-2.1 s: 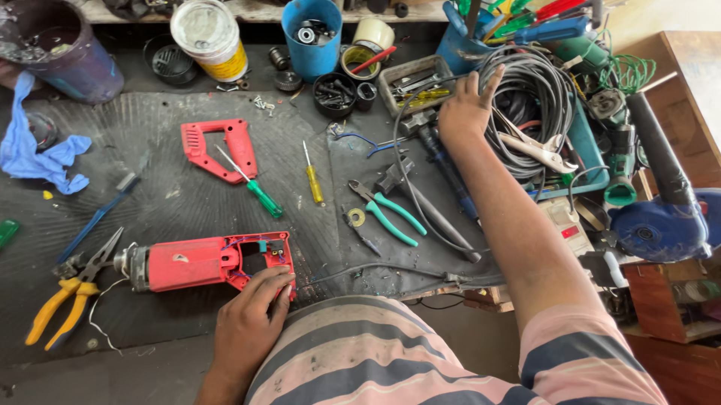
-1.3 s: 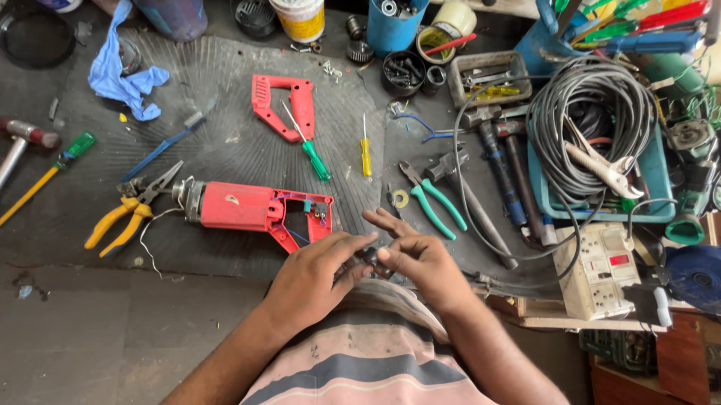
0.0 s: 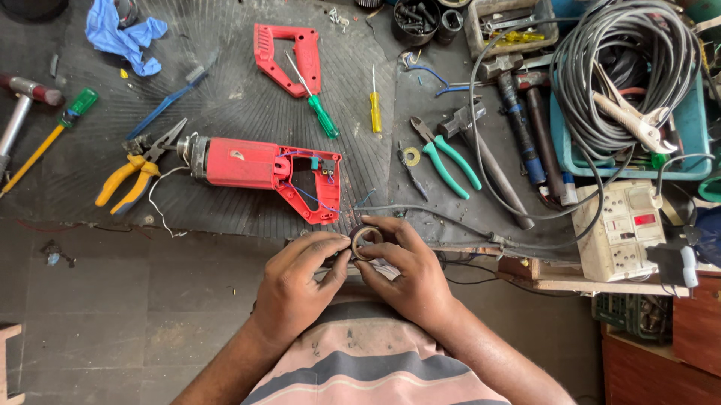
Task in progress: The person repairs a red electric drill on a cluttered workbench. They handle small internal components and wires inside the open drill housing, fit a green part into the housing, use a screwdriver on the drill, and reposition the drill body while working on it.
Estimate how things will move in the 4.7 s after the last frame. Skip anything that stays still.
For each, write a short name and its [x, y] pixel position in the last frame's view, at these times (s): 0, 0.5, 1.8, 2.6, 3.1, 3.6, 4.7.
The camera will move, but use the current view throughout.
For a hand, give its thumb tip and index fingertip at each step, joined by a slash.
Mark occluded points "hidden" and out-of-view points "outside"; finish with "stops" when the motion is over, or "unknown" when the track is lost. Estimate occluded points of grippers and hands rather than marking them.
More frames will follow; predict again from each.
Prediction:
black electrical tape roll: [366, 242] [335, 262] [298, 297] [353, 264] [346, 241] [348, 236] [348, 228]
grey drill power cord: [453, 222] [453, 222] [453, 222] [453, 222] [453, 222] [453, 222] [469, 237]
left hand: [345, 255]/[342, 241] [311, 265]/[304, 263] [263, 272]/[271, 281] [337, 267]/[333, 271] [323, 243]/[325, 237] [344, 253]/[349, 247] [345, 239]/[340, 230]
right hand: [362, 266]/[363, 249] [331, 284]/[331, 269] [311, 310]/[315, 307] [360, 282]/[359, 269] [354, 264]/[358, 251] [358, 263]/[366, 243] [368, 225]/[364, 219]

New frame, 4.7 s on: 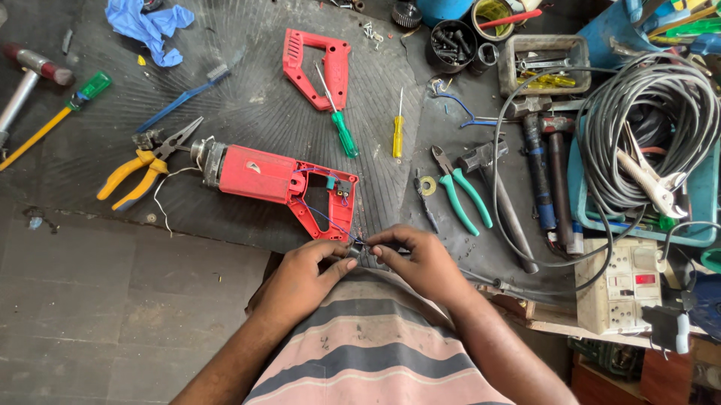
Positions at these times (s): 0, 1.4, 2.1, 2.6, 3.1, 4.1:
black electrical tape roll: [356, 252] [365, 231] [364, 255] [352, 235] [356, 252] [356, 252]
grey drill power cord: [475, 277] [466, 278] [468, 286] [462, 276] [460, 281] [455, 278]
left hand: [351, 264]/[347, 251] [358, 254]/[359, 218] [356, 252]/[372, 230] [356, 255]/[353, 216] [353, 263]/[360, 236] [357, 273]/[351, 225]

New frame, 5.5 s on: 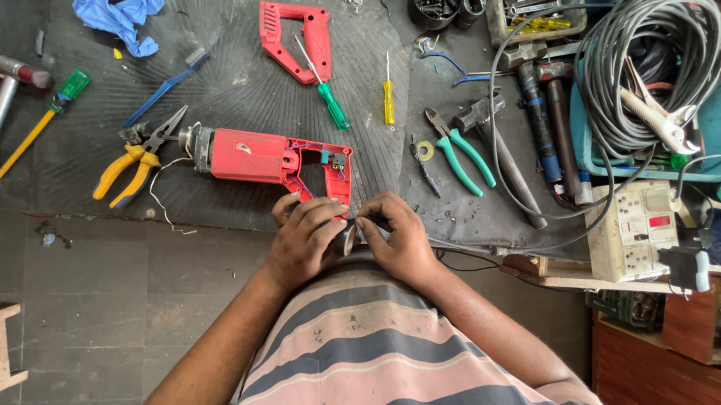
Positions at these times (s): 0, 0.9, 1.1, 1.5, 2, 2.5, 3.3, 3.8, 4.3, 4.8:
black electrical tape roll: [345, 239] [341, 227] [349, 207] [349, 232] [333, 237] [350, 225] [353, 207] [345, 231] [355, 205] [343, 219]
left hand: [349, 239]/[341, 223] [358, 238]/[345, 204] [353, 222]/[334, 195] [345, 238]/[348, 216] [352, 249]/[333, 213] [359, 239]/[353, 211] [353, 213]/[344, 199] [353, 231]/[350, 207] [351, 208]/[341, 193] [362, 238]/[336, 192]

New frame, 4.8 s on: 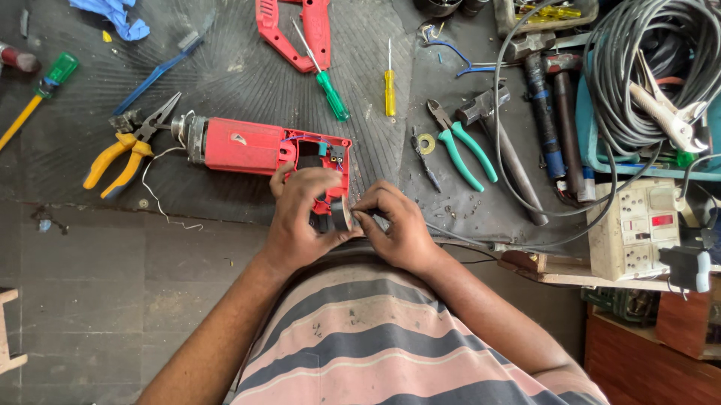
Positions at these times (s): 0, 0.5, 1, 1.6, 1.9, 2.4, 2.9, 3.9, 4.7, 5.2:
black electrical tape roll: [340, 214] [342, 194] [348, 199] [335, 205] [325, 216] [309, 238] [302, 253] hidden [99, 101] [99, 101]
grey drill power cord: [457, 236] [458, 242] [460, 248] [458, 251] [453, 251] [446, 248] [442, 247] [447, 238] [445, 242] [447, 253]
left hand: [359, 234]/[333, 186] [343, 229]/[318, 201] [334, 220]/[326, 183] [337, 213]/[322, 178] [326, 220]/[333, 200] [326, 247]/[319, 214] [316, 261]/[313, 242] [360, 282]/[348, 277] [288, 199]/[288, 186] [329, 196]/[334, 190]
right hand: [356, 219]/[358, 211] [357, 214]/[357, 208] [359, 211]/[354, 209] [343, 226]/[340, 229] [341, 227]/[339, 233] [331, 239]/[322, 223] [320, 242]/[326, 228] [323, 190]/[329, 193] [340, 211]/[344, 207] [349, 196]/[356, 212]

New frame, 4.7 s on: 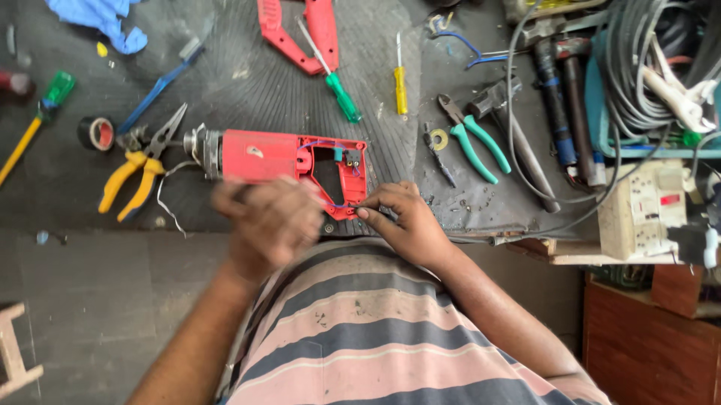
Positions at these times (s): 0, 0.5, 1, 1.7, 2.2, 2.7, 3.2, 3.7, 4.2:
grey drill power cord: [467, 240] [469, 250] [463, 253] [459, 250] [454, 239] [482, 241] [455, 239] [496, 225] [515, 238]
left hand: [309, 208]/[308, 195] [349, 203]/[354, 196] [357, 210]/[350, 208] [341, 231]/[337, 230] [355, 224]/[348, 211] [359, 209]/[357, 203] [362, 219]/[355, 214] [369, 220]/[360, 212] [365, 214]/[361, 205]
right hand: [360, 215]/[363, 211] [367, 199]/[374, 213] [367, 218]/[370, 213] [377, 229]/[377, 226] [357, 227]/[359, 219] [365, 224]/[371, 196] [385, 222]/[374, 209] [385, 195]/[398, 214] [387, 210]/[372, 201]

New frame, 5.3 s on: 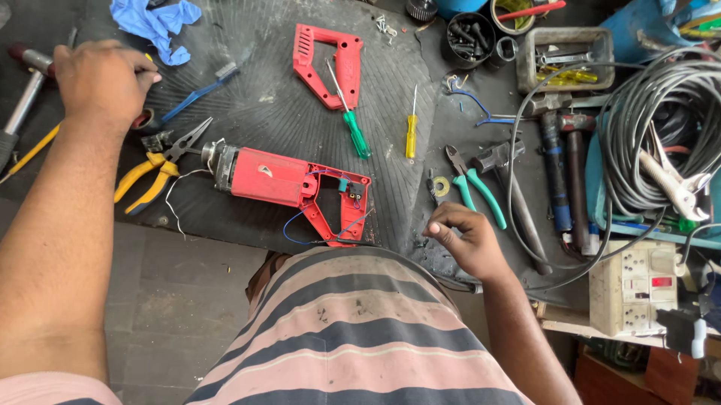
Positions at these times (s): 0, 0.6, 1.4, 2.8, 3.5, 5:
grey drill power cord: [442, 276] [494, 285] [491, 287] [480, 286] [476, 283] [473, 284]
left hand: [159, 70]/[150, 66] [368, 231]/[371, 214] [382, 247]/[390, 205] [363, 221]/[377, 203] [361, 228]/[366, 214] [364, 236]/[360, 225]
right hand: [428, 229]/[428, 235] [389, 247]/[388, 233] [397, 223]/[390, 220] [371, 233]/[368, 227] [372, 233]/[368, 228] [372, 232]/[376, 224]

